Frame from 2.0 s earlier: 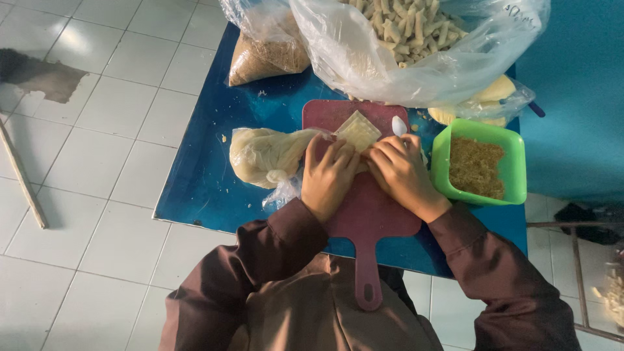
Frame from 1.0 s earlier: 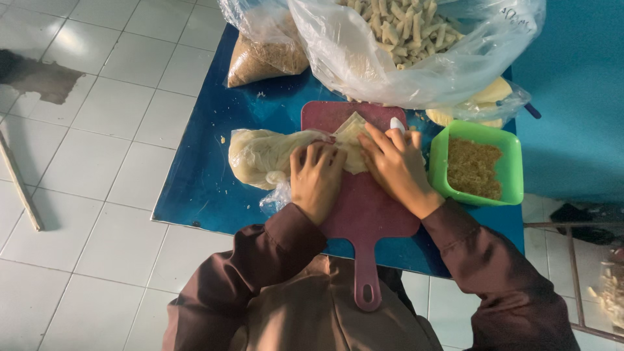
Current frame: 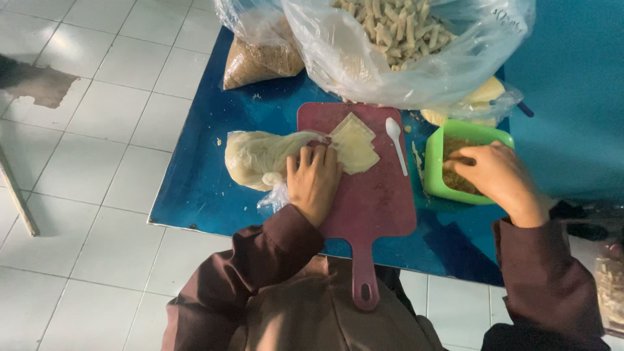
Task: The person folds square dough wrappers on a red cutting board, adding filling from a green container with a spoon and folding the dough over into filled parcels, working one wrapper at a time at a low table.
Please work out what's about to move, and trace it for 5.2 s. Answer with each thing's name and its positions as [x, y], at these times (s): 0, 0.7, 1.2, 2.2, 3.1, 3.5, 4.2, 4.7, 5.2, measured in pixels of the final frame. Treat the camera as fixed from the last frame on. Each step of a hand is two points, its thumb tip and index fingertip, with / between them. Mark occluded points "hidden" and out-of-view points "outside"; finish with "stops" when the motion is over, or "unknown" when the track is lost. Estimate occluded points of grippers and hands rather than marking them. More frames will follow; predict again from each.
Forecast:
left hand: [339, 164]/[330, 154] [345, 164]/[337, 155] [343, 163]/[337, 154] [349, 158]/[347, 151] [349, 177]/[357, 164] [348, 185]/[364, 165] [356, 166]/[351, 160] [353, 157]/[349, 152] [351, 165]/[351, 158]
right hand: [449, 164]/[452, 156] [464, 160]/[464, 155] [358, 156]/[359, 150] [364, 161]/[367, 156] [378, 157]/[385, 151] [370, 157]/[373, 153] [370, 171]/[365, 159] [366, 159]/[366, 155] [367, 160]/[367, 152]

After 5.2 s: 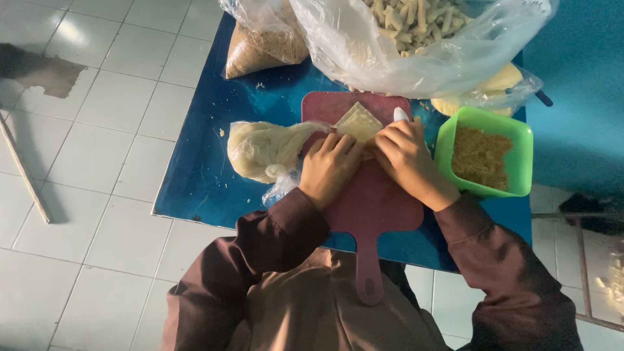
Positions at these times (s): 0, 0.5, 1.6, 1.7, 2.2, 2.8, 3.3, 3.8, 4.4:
square dough wrapper: [368, 149] [365, 146] [362, 139] [361, 140] [356, 134] [376, 116] hidden hidden hidden
left hand: [358, 156]/[357, 149] [359, 146]/[357, 143] [354, 147]/[353, 128] [351, 147]/[352, 128] [342, 161]/[347, 144] [344, 160]/[349, 148] [338, 148]/[335, 134] [341, 146]/[337, 131] [345, 145]/[338, 137]
right hand: [374, 151]/[374, 143] [375, 152]/[374, 143] [373, 140]/[368, 130] [370, 141]/[365, 131] [378, 144]/[363, 123] [382, 127]/[382, 116] [482, 107]/[484, 106] [462, 153]/[458, 146] [475, 129]/[477, 125]

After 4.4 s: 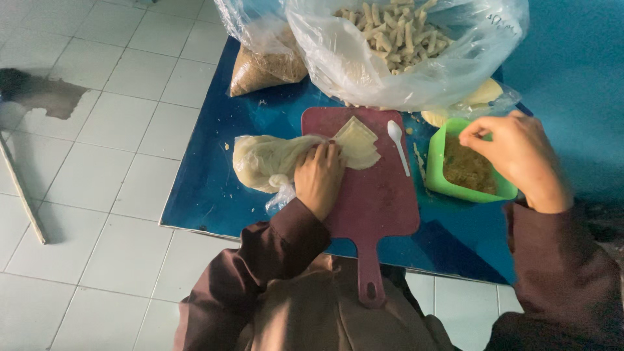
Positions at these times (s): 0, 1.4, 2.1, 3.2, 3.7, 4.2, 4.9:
left hand: [342, 157]/[335, 150] [350, 155]/[351, 143] [352, 158]/[352, 150] [358, 158]/[352, 147] [354, 168]/[355, 156] [353, 149]/[348, 147] [351, 153]/[350, 151]
right hand: [464, 140]/[465, 136] [366, 156]/[371, 151] [379, 155]/[384, 151] [367, 154]/[368, 147] [369, 162]/[362, 155] [364, 154]/[360, 150] [367, 154]/[365, 149]

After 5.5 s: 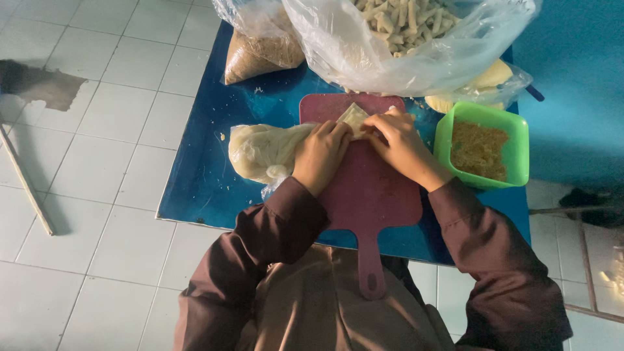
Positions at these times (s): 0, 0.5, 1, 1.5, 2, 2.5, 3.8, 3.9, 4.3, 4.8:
left hand: [349, 135]/[348, 134] [350, 141]/[352, 137] [349, 136]/[348, 135] [349, 137]/[348, 136] [348, 137]/[347, 137] [349, 135]/[349, 131] [344, 141]/[349, 133] [343, 141]/[350, 126] [343, 141]/[350, 132] [343, 150]/[353, 128]

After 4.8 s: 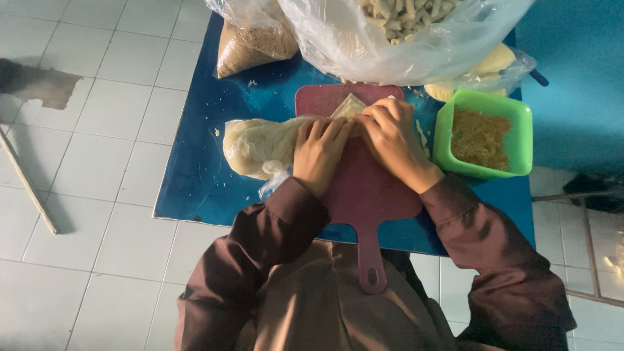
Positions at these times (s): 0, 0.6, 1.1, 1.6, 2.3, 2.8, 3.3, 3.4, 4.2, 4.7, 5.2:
square dough wrapper: [355, 120] [353, 114] [353, 108] [406, 67] hidden hidden hidden hidden hidden hidden hidden
left hand: [341, 142]/[351, 119] [336, 133]/[346, 108] [338, 143]/[341, 132] [334, 140]/[335, 125] [330, 134]/[331, 123] [341, 128]/[337, 117] [341, 124]/[338, 115] [341, 124]/[339, 114] [349, 125]/[350, 114] [347, 128]/[354, 112] [350, 127]/[356, 112]
right hand: [364, 128]/[358, 117] [374, 124]/[357, 105] [357, 111]/[357, 104] [421, 85]/[413, 68] [453, 137]/[453, 126] [471, 125]/[475, 119] [366, 120]/[370, 113] [356, 121]/[357, 114] [360, 124]/[356, 118] [376, 124]/[381, 120] [368, 119]/[373, 108]

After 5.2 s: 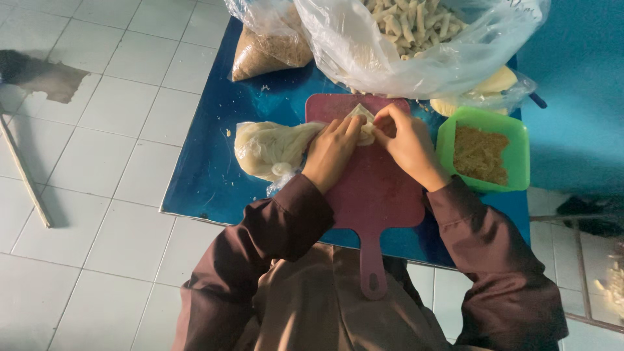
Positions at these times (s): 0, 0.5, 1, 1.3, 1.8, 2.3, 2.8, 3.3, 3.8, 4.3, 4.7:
square dough wrapper: [367, 132] [367, 131] [365, 130] [364, 130] [363, 134] [360, 129] [361, 125] [359, 127] [359, 125] [355, 125] [354, 128]
left hand: [355, 137]/[362, 122] [355, 137]/[361, 122] [356, 135]/[361, 120] [355, 134]/[359, 120] [349, 144]/[354, 136] [357, 127]/[353, 123] [357, 127]/[352, 121] [347, 134]/[351, 131] [344, 132]/[352, 128] [341, 132]/[350, 117] [339, 132]/[345, 126]
right hand: [373, 130]/[378, 119] [372, 132]/[380, 123] [370, 130]/[369, 120] [367, 135]/[370, 124] [371, 137]/[367, 132] [364, 141]/[367, 131] [363, 131]/[365, 124] [362, 137]/[363, 132] [361, 132]/[363, 126] [361, 126]/[366, 121] [362, 133]/[364, 125]

